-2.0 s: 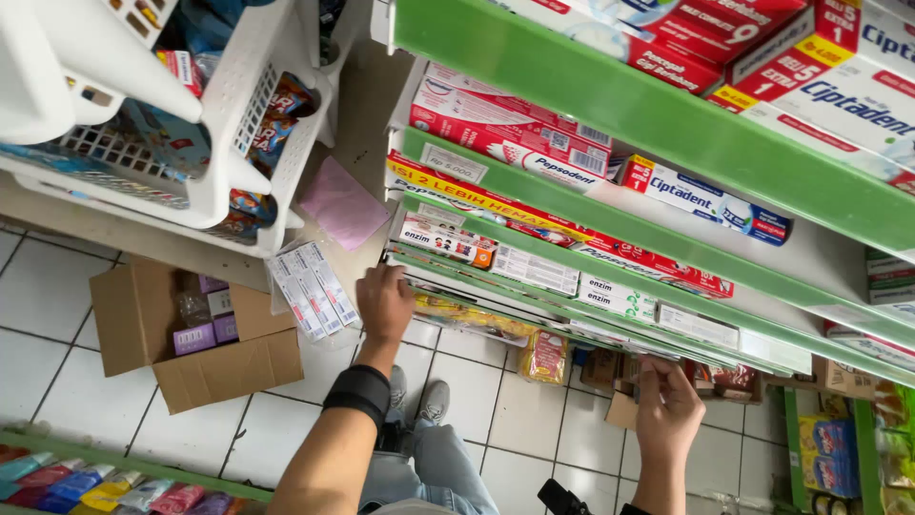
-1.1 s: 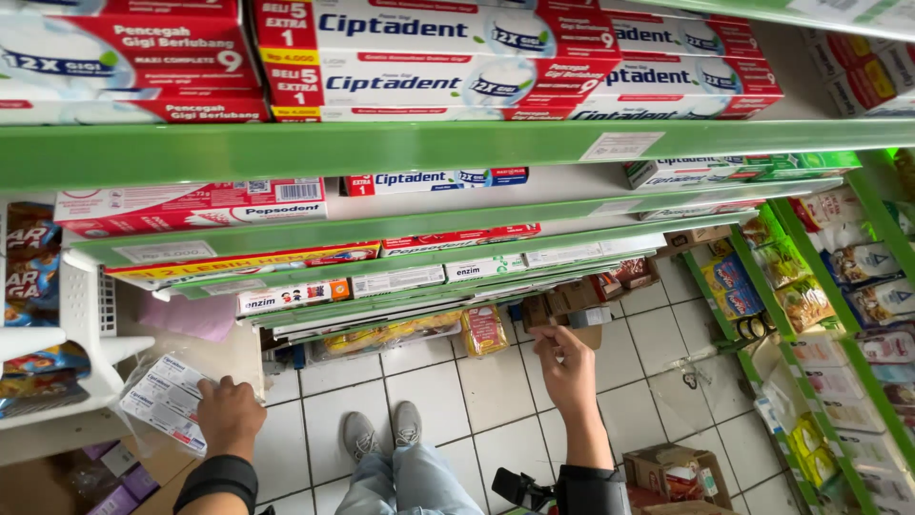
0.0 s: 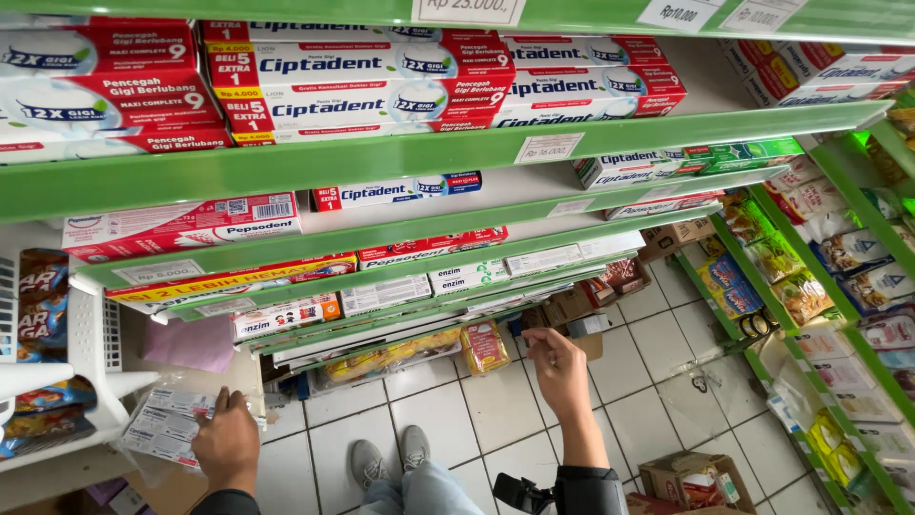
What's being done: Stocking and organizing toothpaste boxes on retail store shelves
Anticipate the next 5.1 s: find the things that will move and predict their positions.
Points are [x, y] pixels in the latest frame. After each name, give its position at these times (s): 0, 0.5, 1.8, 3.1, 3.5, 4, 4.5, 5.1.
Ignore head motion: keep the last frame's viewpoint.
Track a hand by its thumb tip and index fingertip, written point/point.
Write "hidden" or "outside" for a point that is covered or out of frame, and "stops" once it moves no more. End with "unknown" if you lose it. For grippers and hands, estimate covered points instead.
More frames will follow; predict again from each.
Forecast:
white and green Ciptadent toothpaste box: hidden [234, 420] [663, 318] [672, 231] [660, 217] [657, 210] [652, 205] [655, 198]
plastic-wrapped pack of toothpaste boxes: [174, 425] [179, 419] [216, 457] stops
left hand: [243, 401]/[237, 399] [225, 402]/[217, 405] [636, 324]/[642, 312] [661, 252]/[629, 213] [640, 236]/[609, 210] [636, 225]/[607, 202] [625, 218]/[594, 194] [627, 212]/[596, 187]
right hand: [537, 347]/[527, 334] [539, 337]/[532, 328] [688, 320]/[685, 285] [732, 245]/[731, 218] [719, 243]/[736, 206] [718, 236]/[731, 195] [714, 236]/[735, 189] [715, 238]/[733, 185]

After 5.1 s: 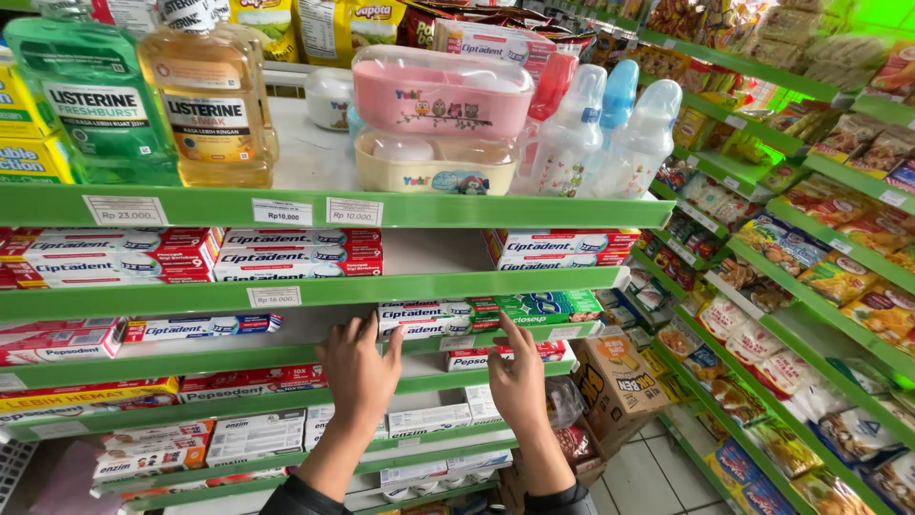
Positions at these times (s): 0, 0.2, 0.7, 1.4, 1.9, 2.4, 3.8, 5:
left hand: [402, 330]/[376, 311] [402, 328]/[376, 310] [403, 328]/[378, 308] [399, 329]/[379, 316] [398, 327]/[380, 315] [381, 341]/[367, 318] outside/[187, 512] outside
right hand: [496, 354]/[501, 310] [495, 354]/[499, 311] [489, 351]/[493, 312] [489, 354]/[494, 316] [490, 358]/[494, 318] [499, 374]/[496, 334] [475, 438]/[466, 422] [430, 508]/[426, 495]

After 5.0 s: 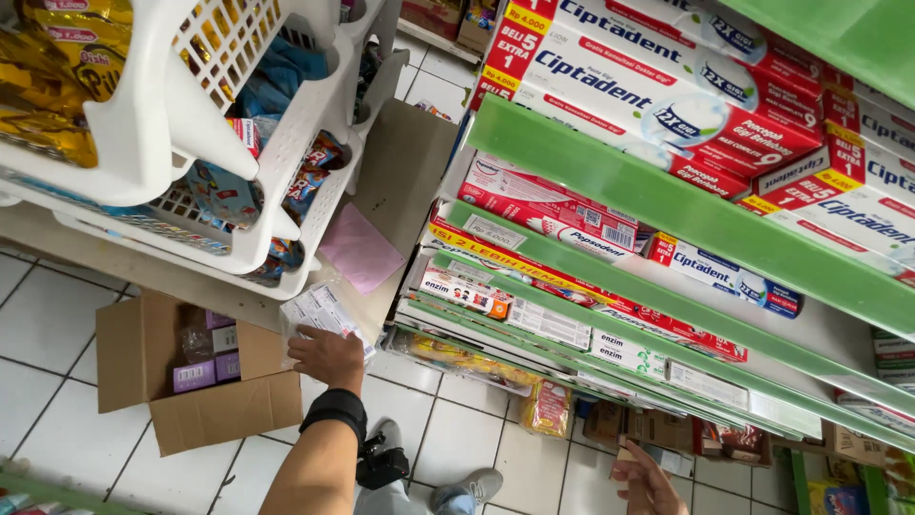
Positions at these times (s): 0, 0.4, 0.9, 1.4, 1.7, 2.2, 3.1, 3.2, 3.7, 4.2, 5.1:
white and green Ciptadent toothpaste box: hidden hidden hidden [352, 318] [373, 345] [520, 431] [793, 507] [785, 503] [796, 507] outside [866, 498]
white and green Ciptadent toothpaste box: hidden hidden hidden [334, 314] [353, 332] [504, 412] [763, 488] [772, 490] [786, 494] [756, 448] [817, 464]
plastic-wrapped pack of toothpaste boxes: [323, 318] [332, 321] [329, 324] [312, 322] [313, 352] stops
left hand: [351, 336]/[293, 329] [353, 332]/[294, 327] [351, 320]/[307, 340] [364, 332]/[317, 338] [371, 362]/[335, 334] [506, 450]/[504, 404] outside/[770, 462] outside/[783, 463] outside/[799, 465] [766, 488]/[758, 453] [849, 511]/[834, 464]
right hand: [639, 467]/[630, 446] [632, 471]/[625, 443] [629, 471]/[623, 448] [625, 464]/[619, 438] [626, 456]/[617, 426] [660, 469]/[647, 439] outside/[824, 494] outside/[760, 492] outside/[769, 491] outside outside/[883, 485]

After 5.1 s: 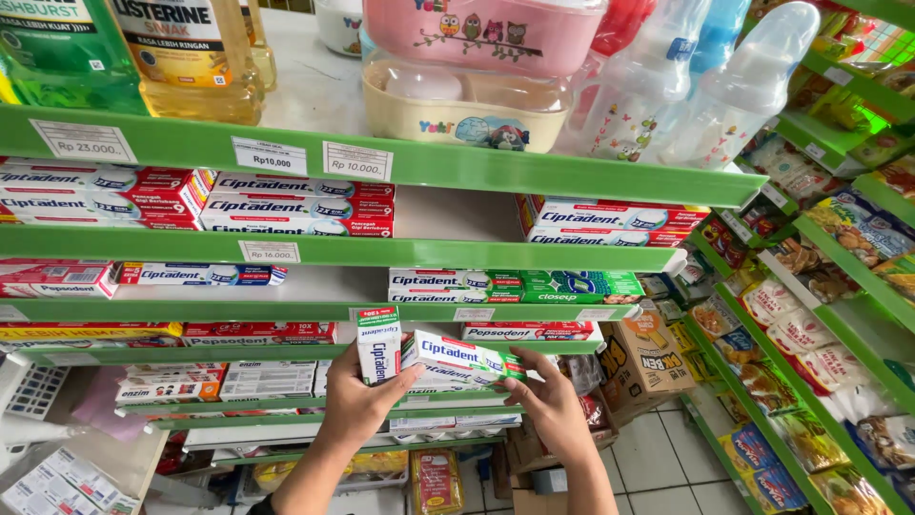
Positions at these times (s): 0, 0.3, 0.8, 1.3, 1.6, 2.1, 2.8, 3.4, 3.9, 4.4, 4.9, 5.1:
white and green Ciptadent toothpaste box: [463, 360] [470, 344] [468, 311] [466, 301] [464, 297] [464, 291] [468, 292] [460, 289] [461, 286] [460, 286] stops
white and green Ciptadent toothpaste box: [379, 346] [373, 339] [385, 334] [392, 323] [392, 313] [396, 310] [403, 307] [396, 309] [398, 310] [397, 311] [377, 349] [392, 358]
left hand: [416, 371]/[406, 343] [412, 359]/[404, 327] [414, 357]/[401, 347] [416, 346]/[403, 312] [415, 337]/[400, 303] [416, 335]/[395, 290] [422, 333]/[388, 278] [416, 331]/[395, 286] [414, 330]/[386, 283] [413, 333]/[386, 280] [400, 350]/[381, 331] [431, 376]/[407, 347]
right hand: [508, 381]/[512, 350] [521, 362]/[535, 330] [522, 329]/[536, 301] [520, 323]/[531, 287] [516, 320]/[527, 284] [521, 319]/[534, 277] [516, 328]/[525, 282] [512, 328]/[514, 280] [508, 332]/[512, 284] [506, 333]/[511, 286] [500, 358]/[490, 321] [450, 404]/[444, 350]

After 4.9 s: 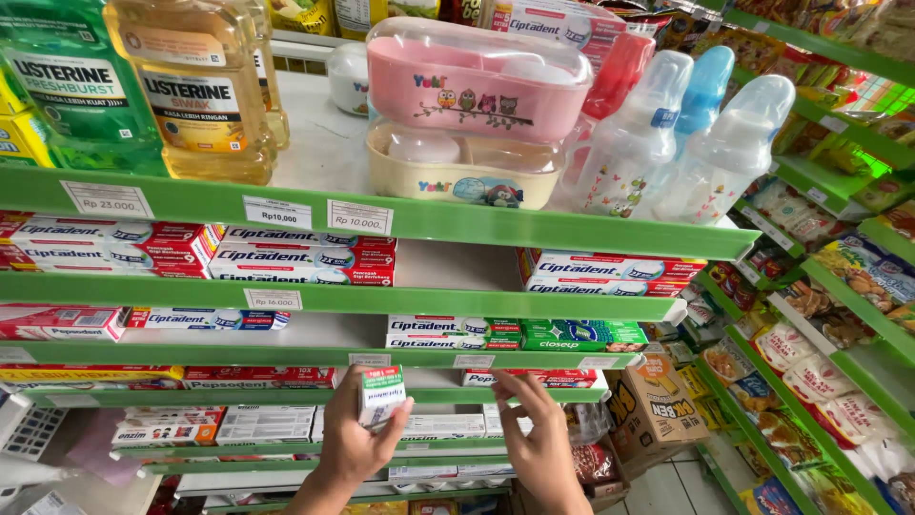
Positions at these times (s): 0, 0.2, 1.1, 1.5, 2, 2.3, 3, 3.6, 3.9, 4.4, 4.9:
white and green Ciptadent toothpaste box: [380, 396] [394, 407] [454, 398] [479, 390] [463, 366] [463, 359] [461, 354] [460, 351] stops
left hand: [404, 397]/[385, 378] [433, 426]/[411, 395] [431, 401]/[389, 338] [426, 390]/[408, 346] [404, 375]/[391, 343] [405, 371]/[391, 343] [405, 362]/[391, 339] [405, 359]/[391, 334] [405, 355]/[391, 331] stops
right hand: [504, 407]/[494, 368] [453, 456]/[447, 399] [509, 427]/[510, 403] [546, 412]/[552, 381] [533, 412]/[541, 367] [534, 398]/[540, 352] [531, 397]/[543, 347] [527, 397]/[539, 349] [529, 399]/[537, 348] [521, 396]/[535, 347] [519, 395]/[533, 342]

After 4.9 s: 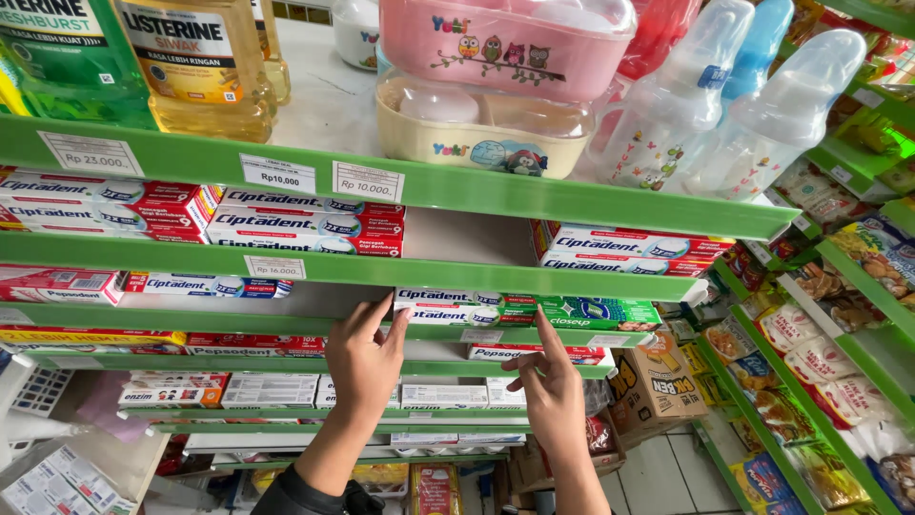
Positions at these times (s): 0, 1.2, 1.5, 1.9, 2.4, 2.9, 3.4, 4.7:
left hand: [410, 314]/[400, 287] [403, 313]/[394, 296] [400, 314]/[394, 297] [396, 314]/[391, 296] [388, 325]/[381, 300] [384, 340]/[377, 302] [369, 399]/[368, 363] [337, 442]/[336, 409]
right hand: [523, 361]/[541, 308] [524, 370]/[535, 304] [531, 374]/[539, 305] [531, 376]/[540, 307] [585, 378]/[583, 336] [646, 398]/[648, 368] [650, 320]/[679, 280] [665, 350]/[666, 337]

